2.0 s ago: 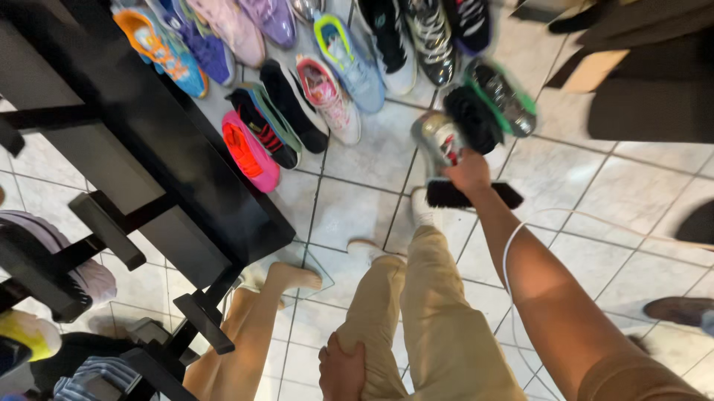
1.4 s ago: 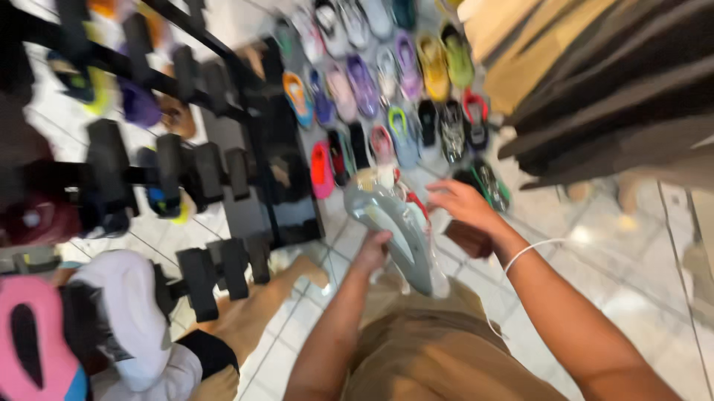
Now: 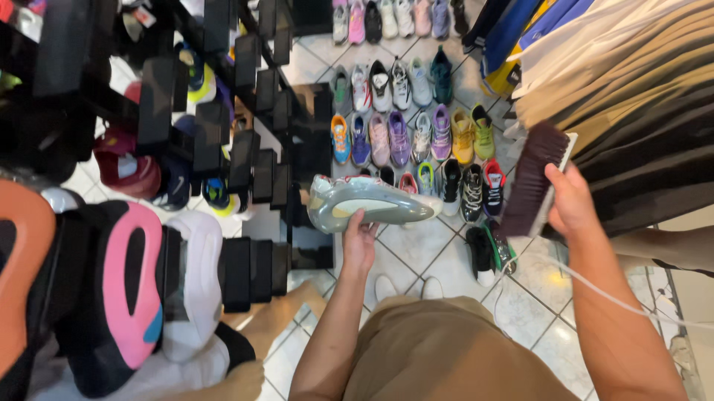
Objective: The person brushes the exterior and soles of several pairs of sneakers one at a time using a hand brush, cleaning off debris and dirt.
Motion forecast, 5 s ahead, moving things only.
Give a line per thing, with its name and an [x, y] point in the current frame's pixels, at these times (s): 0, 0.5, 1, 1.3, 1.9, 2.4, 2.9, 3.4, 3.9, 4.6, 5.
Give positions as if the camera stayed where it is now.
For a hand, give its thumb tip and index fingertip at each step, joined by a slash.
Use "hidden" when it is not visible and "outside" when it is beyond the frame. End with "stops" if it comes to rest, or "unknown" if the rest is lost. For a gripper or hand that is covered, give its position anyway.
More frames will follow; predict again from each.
gray and white sneaker with red accents: [368, 204] [348, 204] [361, 202] [364, 211] [379, 212] [358, 217] [371, 226] [368, 244] [371, 243] [365, 227] [377, 241]
hand brush with dark maroon bristles: [538, 180] [537, 354] [439, 203] [496, 182] [379, 235] [479, 186] [376, 242] [446, 217] [405, 252] [383, 243] [391, 228]
left hand: [363, 217]/[357, 207] [344, 216]/[337, 206] [364, 214]/[363, 205] [359, 225]/[356, 214] [384, 230]/[377, 217] [351, 237]/[346, 220] [399, 276]/[396, 251] [348, 271]/[354, 227] [338, 215]/[381, 213] [335, 220]/[378, 209] [341, 220]/[382, 218]
right hand: [548, 173]/[547, 158] [540, 348]/[525, 309] [454, 204]/[457, 176] [492, 205]/[512, 170] [406, 247]/[395, 230] [497, 211]/[505, 187] [403, 251]/[391, 223] [469, 227]/[463, 208] [437, 257]/[425, 242] [414, 267]/[406, 248] [427, 239]/[413, 227]

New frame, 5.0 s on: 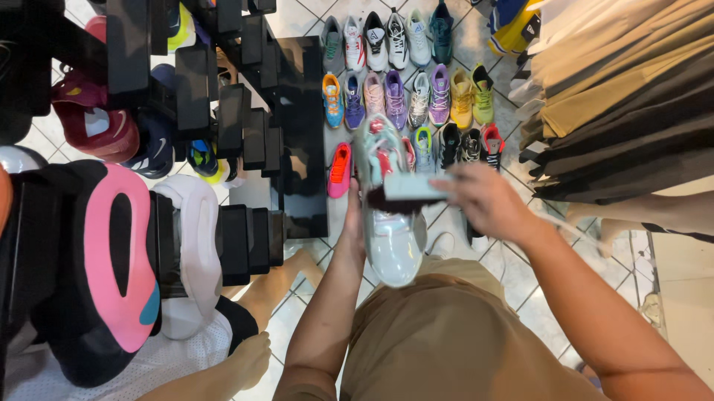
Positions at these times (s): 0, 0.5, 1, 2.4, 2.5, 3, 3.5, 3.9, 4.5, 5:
gray and white sneaker with red accents: [388, 206] [395, 183] [416, 204] [421, 207] [420, 192] [407, 199] [376, 207] [375, 181] [377, 183] [414, 180]
hand brush with dark maroon bristles: [409, 192] [402, 209] [429, 180] [425, 195] [414, 221] [478, 157] [485, 207] [490, 216] [476, 268] [509, 235]
left hand: [350, 183]/[393, 181] [373, 167]/[394, 171] [419, 190]/[423, 189] [412, 232]/[397, 191] [414, 231]/[402, 190] [420, 234]/[385, 190] [331, 200]/[375, 173] [341, 179]/[355, 171] [348, 191]/[358, 176] [334, 195]/[351, 178]
right hand: [449, 204]/[435, 191] [437, 222]/[419, 213] [464, 189]/[449, 175] [460, 214]/[445, 203] [448, 230]/[426, 227] [498, 184]/[498, 165] [501, 219]/[502, 196] [504, 223]/[494, 211] [473, 235]/[457, 184] [506, 208]/[492, 178]

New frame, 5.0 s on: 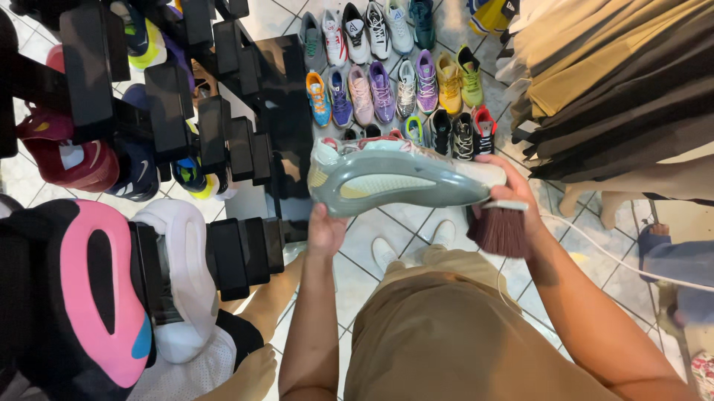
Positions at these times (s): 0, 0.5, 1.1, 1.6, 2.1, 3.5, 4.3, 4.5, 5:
gray and white sneaker with red accents: [399, 178] [410, 200] [413, 181] [415, 189] [413, 168] [395, 186] [407, 158] [406, 155] [454, 193]
hand brush with dark maroon bristles: [500, 226] [489, 198] [448, 158] [448, 149] [378, 246] [490, 123] [490, 152] [514, 148] [524, 182]
left hand: [320, 202]/[336, 181] [364, 213]/[379, 220] [369, 210]/[400, 225] [368, 217]/[391, 229] [366, 198]/[393, 207] [347, 219]/[362, 220] [386, 202]/[364, 181] [386, 200]/[363, 182] [430, 232]/[433, 224]
right hand: [495, 200]/[478, 168] [489, 158]/[485, 160] [469, 187]/[473, 161] [474, 168]/[472, 144] [405, 256]/[386, 241] [502, 156]/[524, 122] [509, 163]/[508, 135] [535, 155]/[532, 133] [544, 189]/[542, 168]

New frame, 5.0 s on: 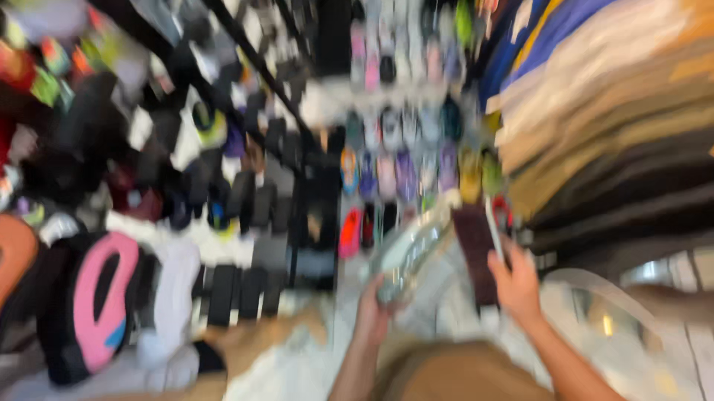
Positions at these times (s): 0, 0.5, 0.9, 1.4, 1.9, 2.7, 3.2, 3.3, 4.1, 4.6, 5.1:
gray and white sneaker with red accents: [413, 251] [407, 236] [420, 249] [413, 261] [406, 254] [390, 265] [394, 266] [399, 261] [405, 258] [392, 253] [393, 260]
hand brush with dark maroon bristles: [479, 252] [475, 216] [435, 239] [423, 241] [475, 202] [447, 219] [478, 220] [471, 214] [478, 201] [400, 303] [493, 201]
left hand: [382, 283]/[391, 276] [367, 265]/[387, 273] [379, 275]/[391, 282] [418, 301]/[380, 260] [398, 312]/[355, 279] [378, 339]/[386, 305] [357, 313]/[343, 300] [363, 310]/[358, 303] [356, 298]/[389, 307] [354, 303]/[385, 313] [348, 309]/[386, 324]
right hand: [495, 262]/[498, 242] [487, 239]/[500, 213] [464, 253]/[459, 238] [447, 269]/[443, 246] [492, 219]/[496, 199] [469, 238]/[465, 218] [488, 225]/[491, 213] [480, 226]/[491, 210] [485, 216]/[497, 197] [426, 311]/[407, 290] [491, 221]/[504, 194]

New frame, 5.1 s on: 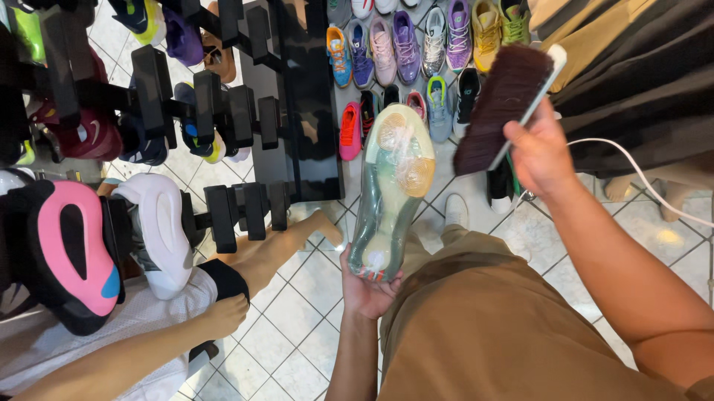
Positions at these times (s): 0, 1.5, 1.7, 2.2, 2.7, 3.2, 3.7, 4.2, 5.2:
gray and white sneaker with red accents: [390, 192] [367, 171] [389, 183] [398, 193] [395, 199] [407, 211] [415, 215] [427, 238] [425, 228]
hand brush with dark maroon bristles: [508, 108] [396, 271] [421, 206] [472, 138] [418, 213] [506, 128] [498, 163] [506, 182] [529, 173]
left hand: [347, 248]/[388, 258] [353, 238]/[383, 229] [389, 251]/[348, 233] [403, 256]/[351, 235] [409, 277]/[389, 262] [423, 290]/[394, 268] [334, 276]/[352, 234] [378, 354]/[394, 289] [366, 284]/[362, 231]
right hand: [504, 134]/[521, 97] [433, 255]/[404, 250] [451, 217]/[435, 193] [487, 162]/[498, 130] [455, 218]/[435, 198] [522, 136]/[519, 122] [518, 164]/[493, 154] [524, 196]/[488, 159] [548, 181]/[516, 170]

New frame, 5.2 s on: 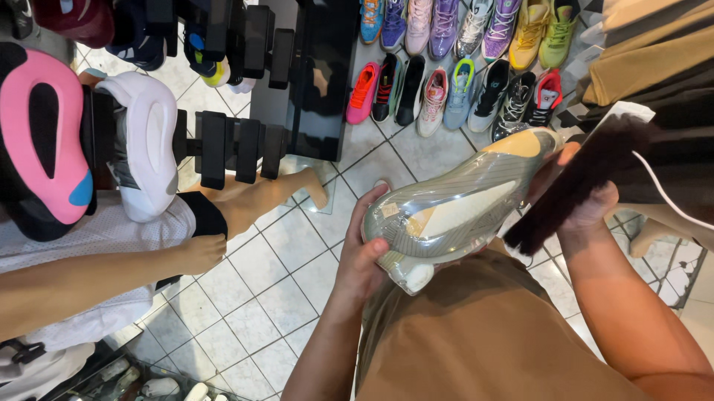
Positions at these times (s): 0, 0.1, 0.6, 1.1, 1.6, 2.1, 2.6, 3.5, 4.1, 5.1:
gray and white sneaker with red accents: [455, 207] [454, 206] [444, 196] [418, 178] [403, 191] [465, 172] [466, 153] [389, 137] [387, 186] [388, 162]
hand brush with dark maroon bristles: [578, 176] [572, 175] [535, 157] [498, 151] [472, 153] [575, 131] [594, 131] [470, 158] [470, 196] [478, 175]
left hand: [386, 251]/[384, 195] [393, 253]/[391, 197] [415, 250]/[390, 199] [405, 223]/[370, 183] [361, 208]/[362, 197] [375, 178]/[408, 192] [404, 182]/[390, 150] [351, 155]/[360, 171] [338, 180]/[351, 174] [352, 179]/[358, 175]
right hand: [597, 189]/[564, 170] [583, 190]/[560, 175] [542, 170]/[537, 129] [503, 164]/[519, 148] [484, 169]/[495, 147] [594, 133]/[532, 121] [598, 136]/[580, 139] [472, 176]/[490, 168] [478, 201]/[497, 184] [471, 193]/[496, 187]

